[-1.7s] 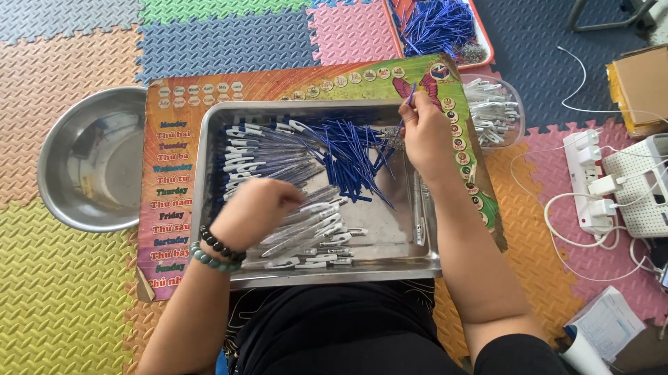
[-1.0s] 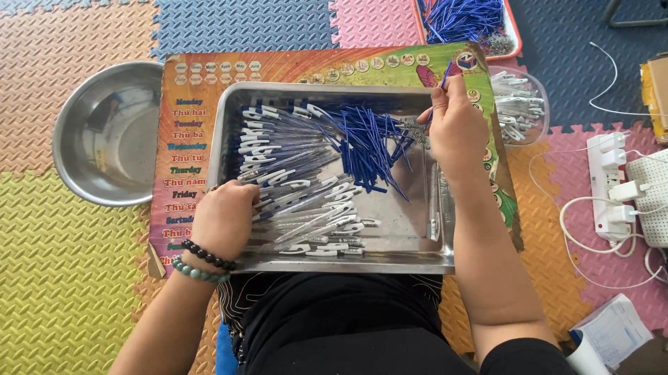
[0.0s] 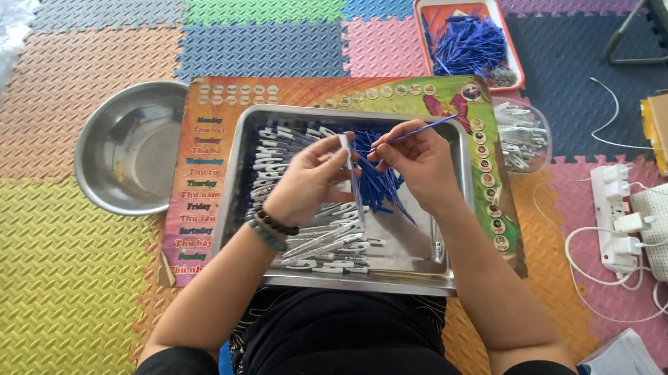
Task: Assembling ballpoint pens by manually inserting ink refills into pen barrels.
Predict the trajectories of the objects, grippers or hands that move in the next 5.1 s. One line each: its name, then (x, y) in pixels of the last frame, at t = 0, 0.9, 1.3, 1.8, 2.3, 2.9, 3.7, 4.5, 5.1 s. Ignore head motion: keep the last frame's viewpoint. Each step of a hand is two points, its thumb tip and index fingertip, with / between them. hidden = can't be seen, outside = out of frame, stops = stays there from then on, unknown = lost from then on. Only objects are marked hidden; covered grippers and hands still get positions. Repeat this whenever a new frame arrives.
blue ink refill: (413, 132) (394, 157) (391, 159) (402, 157) (405, 150) (413, 147) (410, 153) hidden hidden
clear pen barrel with white clip: (352, 175) (352, 180) (351, 179) (351, 182) (356, 195) (357, 195) (352, 197) (343, 192) (343, 199)
left hand: (343, 149)/(349, 136) (348, 168)/(348, 141) (348, 168)/(347, 142) (347, 169)/(349, 145) (356, 184)/(364, 163) (357, 185)/(366, 165) (354, 186)/(364, 165) (340, 172)/(353, 154) (341, 176)/(356, 159)
right hand: (383, 149)/(388, 142) (358, 166)/(365, 161) (356, 166)/(364, 162) (375, 152)/(374, 149) (371, 143)/(367, 148) (379, 139)/(375, 144) (374, 147)/(367, 146) (375, 134)/(360, 137) (369, 153)/(356, 148)

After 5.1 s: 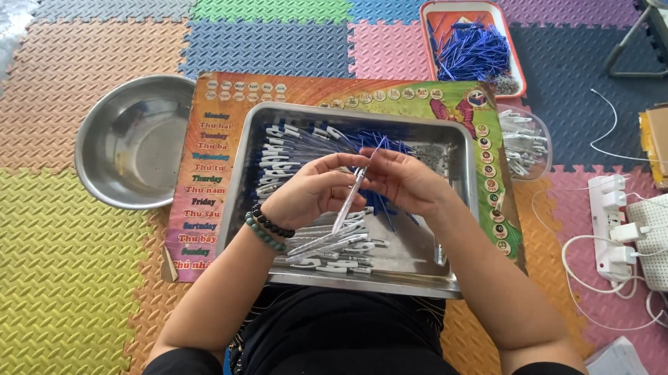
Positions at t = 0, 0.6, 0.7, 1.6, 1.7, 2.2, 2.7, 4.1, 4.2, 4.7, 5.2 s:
blue ink refill: (375, 153) (415, 134) (440, 124) (455, 113) (451, 113) (437, 117) (432, 117) (402, 145) (400, 147) (392, 154) (389, 161)
clear pen barrel with white clip: (350, 200) (348, 216) (345, 217) hidden hidden hidden hidden hidden hidden hidden hidden
left hand: (349, 177)/(363, 160) (353, 200)/(365, 157) (352, 212)/(367, 186) (275, 203)/(279, 205) (279, 206)/(282, 207) (291, 190)/(292, 192) (294, 201)/(297, 192) (348, 160)/(358, 146) (350, 165)/(357, 145) (356, 178)/(353, 139) (356, 176)/(351, 135)
right hand: (376, 155)/(362, 150) (410, 134)/(405, 136) (428, 128)/(426, 131) (442, 123)/(441, 129) (435, 125)/(437, 130) (421, 130)/(425, 136) (418, 132)/(421, 137) (371, 161)/(375, 155) (371, 161)/(373, 156) (364, 166)/(368, 160) (361, 168)/(367, 165)

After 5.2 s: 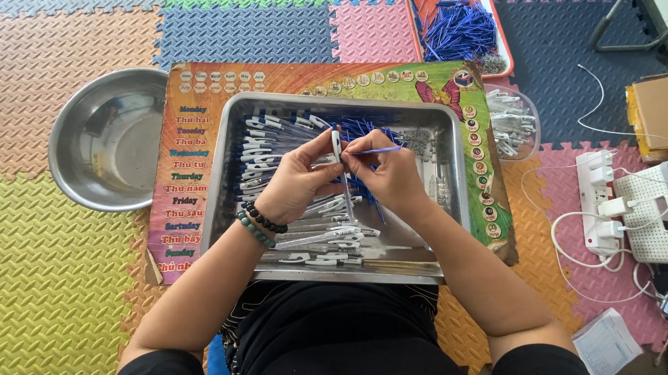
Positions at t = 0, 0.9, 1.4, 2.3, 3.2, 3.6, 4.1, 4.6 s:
blue ink refill: (374, 151) (404, 133) (412, 132) hidden hidden hidden hidden hidden
blue ink refill: hidden hidden hidden hidden (354, 157) (423, 118) (403, 161) (419, 149)
clear pen barrel with white clip: (341, 174) (349, 194) (348, 194) (332, 197) (311, 205) (303, 227) hidden hidden
left hand: (342, 168)/(334, 126) (349, 185)/(355, 157) (350, 187)/(355, 158) (334, 181)/(343, 155) (330, 171)/(338, 165) (325, 216)/(325, 205) (257, 202)/(261, 200) (243, 201)/(248, 204)
right hand: (345, 159)/(351, 155) (367, 136)/(360, 140) (376, 125)/(365, 129) (358, 140)/(381, 120) (371, 134)/(360, 139) (433, 97)/(413, 110) (402, 150)/(398, 157) (420, 161)/(421, 156)

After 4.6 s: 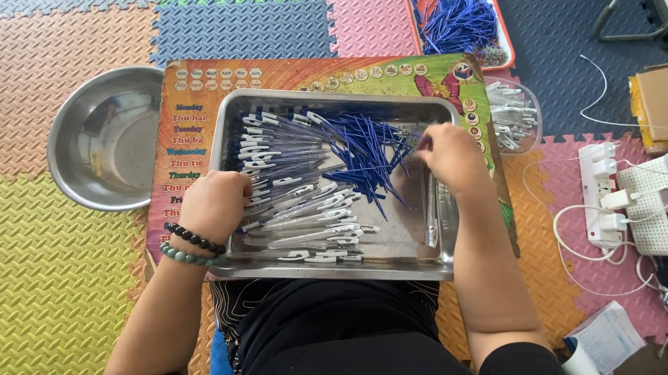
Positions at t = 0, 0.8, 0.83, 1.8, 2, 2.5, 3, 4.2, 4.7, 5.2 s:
blue ink refill: (420, 144) (419, 106) (417, 106) (403, 129) (401, 129) (393, 135) (385, 141) (389, 145) (384, 136) hidden
clear pen barrel with white clip: hidden (275, 188) (278, 184) (345, 165) (346, 166) (348, 164) (349, 165) (358, 181) (345, 194) (343, 199)
left hand: (242, 199)/(247, 202) (248, 204)/(244, 197) (249, 199)/(245, 189) (341, 146)/(349, 129) (342, 154)/(348, 131) (349, 170)/(346, 130) (351, 171)/(343, 131) (358, 192)/(365, 152) (348, 196)/(355, 146) (343, 198)/(353, 149)
right hand: (420, 156)/(421, 151) (394, 122)/(392, 116) (393, 123)/(392, 117) (360, 141)/(371, 136) (361, 142)/(370, 133) (357, 147)/(364, 143) (355, 148)/(362, 146) (378, 130)/(372, 138) (405, 113)/(393, 117) (381, 126)/(379, 131)

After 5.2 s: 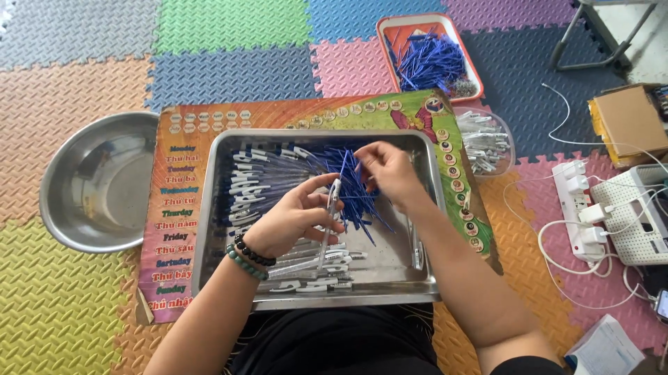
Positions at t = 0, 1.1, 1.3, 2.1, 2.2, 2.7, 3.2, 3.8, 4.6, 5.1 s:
blue ink refill: (343, 165) (373, 144) (402, 131) (400, 129) (397, 129) (294, 236) (317, 256) (347, 134) (355, 150) (356, 151)
clear pen barrel with white clip: (329, 221) (320, 227) (313, 234) hidden hidden hidden hidden hidden hidden hidden
clear pen barrel with white clip: hidden hidden hidden hidden hidden (254, 235) (239, 169) (320, 189) stops
left hand: (329, 220)/(336, 173) (330, 210)/(322, 177) (323, 230)/(321, 218) (241, 243)/(242, 241) (237, 254)/(235, 252) (223, 248)/(221, 238) (231, 163)/(228, 138) (324, 175)/(327, 160) (318, 182)/(319, 161) (318, 182)/(320, 161)
right hand: (361, 151)/(360, 155) (375, 138)/(375, 140) (391, 135)/(394, 137) (396, 134)/(392, 138) (392, 133)/(387, 139) (303, 233)/(298, 224) (336, 251)/(332, 253) (349, 141)/(344, 166) (330, 167)/(331, 162) (330, 168)/(333, 162)

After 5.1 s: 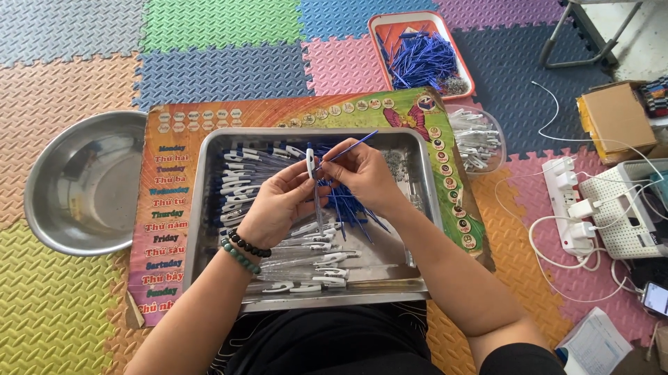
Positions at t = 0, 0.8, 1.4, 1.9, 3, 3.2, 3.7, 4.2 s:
blue ink refill: (349, 149) (344, 157) (331, 184) (347, 158) (363, 149) (364, 151) (366, 150) (371, 150)
clear pen barrel with white clip: (315, 187) (314, 187) (313, 186) (313, 185) (323, 198) stops
left hand: (311, 180)/(313, 159) (311, 179)/(310, 155) (309, 176)/(308, 154) (310, 178)/(310, 155) (328, 196)/(327, 169) (328, 196)/(329, 171) stops
right hand: (323, 166)/(326, 160) (318, 171)/(321, 165) (312, 177)/(309, 173) (317, 172)/(321, 166) (332, 151)/(336, 159) (333, 152)/(335, 157) (338, 145)/(329, 153) (341, 144)/(332, 146)

